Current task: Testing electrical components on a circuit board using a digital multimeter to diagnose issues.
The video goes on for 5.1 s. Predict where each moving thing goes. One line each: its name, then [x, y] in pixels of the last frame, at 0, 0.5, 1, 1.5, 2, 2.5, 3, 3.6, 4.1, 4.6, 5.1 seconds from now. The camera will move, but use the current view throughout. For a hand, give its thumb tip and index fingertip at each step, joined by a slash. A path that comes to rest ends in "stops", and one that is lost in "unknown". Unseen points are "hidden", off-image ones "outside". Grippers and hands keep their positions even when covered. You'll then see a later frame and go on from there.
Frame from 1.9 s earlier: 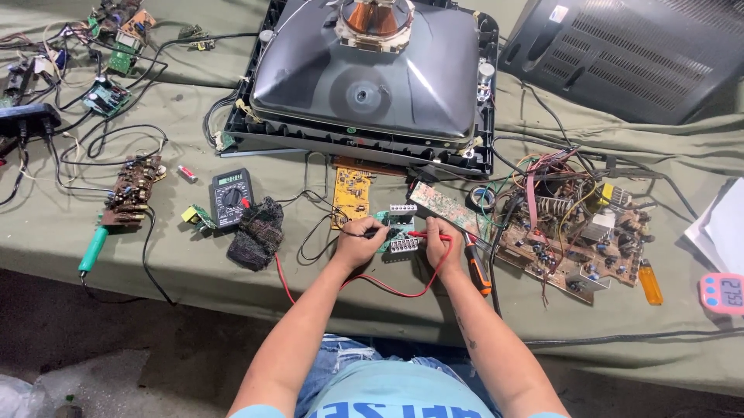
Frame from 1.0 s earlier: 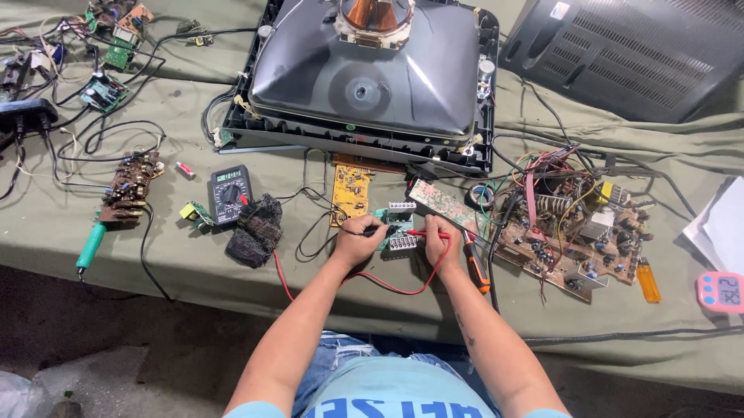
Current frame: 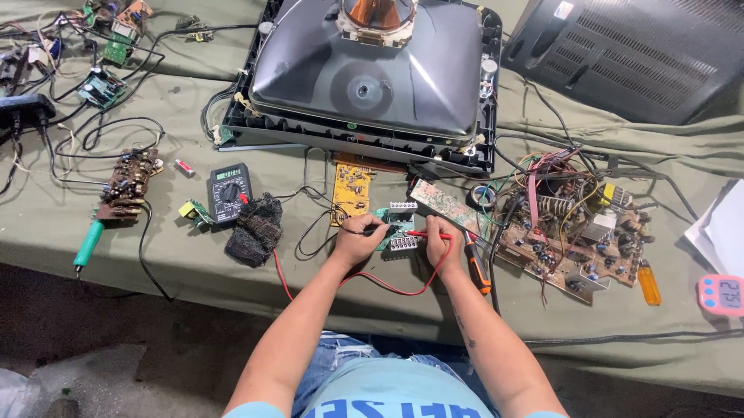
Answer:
red multimeter probe: [425, 235] [426, 235] [425, 235] [425, 234] [425, 235] [425, 234] [423, 234] [433, 253] stops
black multimeter probe: [371, 230] [371, 230] [371, 229] [370, 230] [371, 230] [369, 230] [370, 229] [372, 229] [368, 224] [363, 216] [361, 224]
left hand: [385, 227]/[385, 228] [385, 227]/[384, 228] [385, 228]/[384, 228] [384, 228]/[382, 230] [385, 227]/[382, 230] [386, 227]/[383, 229] [387, 227]/[384, 229] [386, 226]/[384, 230] [385, 222]/[380, 220] [370, 217]/[364, 212] [363, 233]/[348, 217]
right hand: [429, 216]/[421, 232] [430, 216]/[422, 233] [430, 216]/[421, 232] [429, 217]/[421, 232] [430, 216]/[422, 232] [430, 216]/[421, 232] [422, 221]/[421, 232] [448, 263]/[439, 253] [455, 267]/[448, 263] [455, 272]/[458, 265] [442, 285]/[450, 273]

